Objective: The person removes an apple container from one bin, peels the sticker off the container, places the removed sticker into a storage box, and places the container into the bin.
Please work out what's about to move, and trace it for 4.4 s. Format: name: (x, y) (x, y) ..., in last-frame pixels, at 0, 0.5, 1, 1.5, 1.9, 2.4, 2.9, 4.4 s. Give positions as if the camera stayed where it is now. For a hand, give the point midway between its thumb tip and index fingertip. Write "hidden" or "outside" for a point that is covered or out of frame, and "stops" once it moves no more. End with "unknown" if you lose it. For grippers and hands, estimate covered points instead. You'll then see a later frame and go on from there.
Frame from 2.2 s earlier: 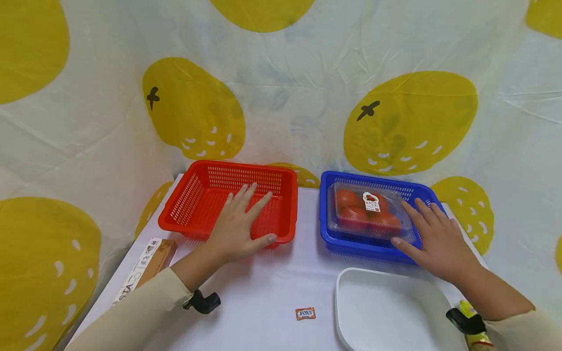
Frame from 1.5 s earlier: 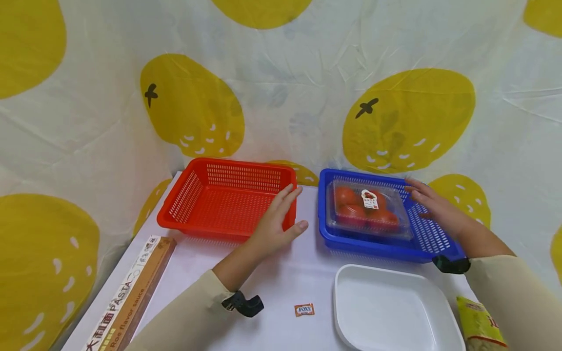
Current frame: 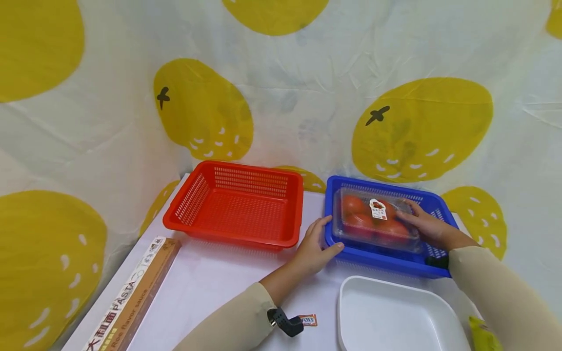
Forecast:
clear plastic container of red fruit: (376, 218) (376, 218) (376, 219) (379, 215) (387, 205) (413, 198) (410, 228) (233, 323)
white fruit label sticker: (378, 210) (378, 210) (378, 210) (382, 207) (391, 197) (418, 185) (416, 213) (238, 317)
left hand: (343, 229) (344, 231) (345, 232) (346, 232) (346, 232) (348, 228) (342, 209) (216, 284)
right hand: (405, 205) (407, 200) (408, 200) (413, 197) (427, 188) (462, 178) (462, 206) (283, 299)

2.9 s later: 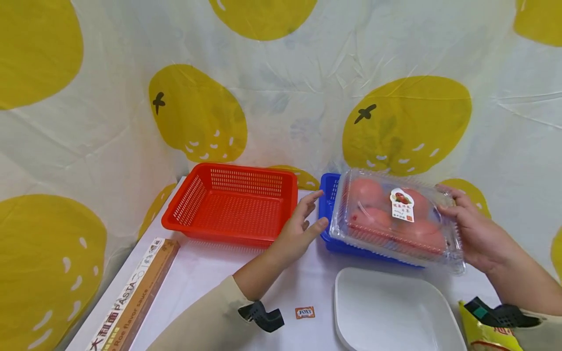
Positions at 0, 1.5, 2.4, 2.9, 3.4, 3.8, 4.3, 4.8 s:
clear plastic container of red fruit: (396, 218) (232, 316) (221, 319) stops
white fruit label sticker: (402, 205) (237, 310) (224, 315) (222, 319) (223, 320) (239, 317) (327, 301) (370, 314)
left hand: (332, 203) (214, 279) (207, 287) stops
right hand: (445, 197) (279, 291) (252, 289) (227, 308) (228, 304) (236, 299) (328, 278) (383, 302)

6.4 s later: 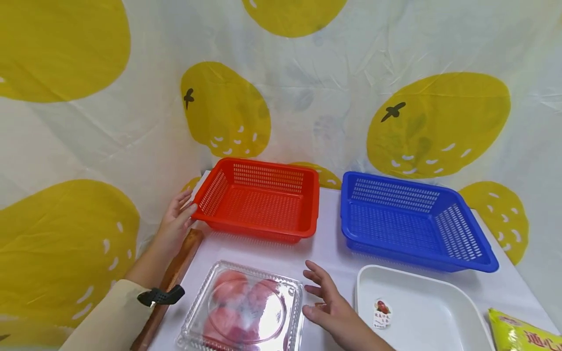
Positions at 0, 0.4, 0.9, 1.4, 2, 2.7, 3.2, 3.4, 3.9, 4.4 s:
clear plastic container of red fruit: (245, 309) (245, 310) (243, 311) (243, 312) (250, 300) (269, 201) (260, 184) (259, 187) (253, 190) (250, 191)
left hand: (198, 197) (208, 198) (210, 199) (210, 200) stops
right hand: (309, 284) (294, 290) (288, 296) (287, 296) (298, 279) (317, 178) (297, 166) (293, 170) (285, 171) (281, 177)

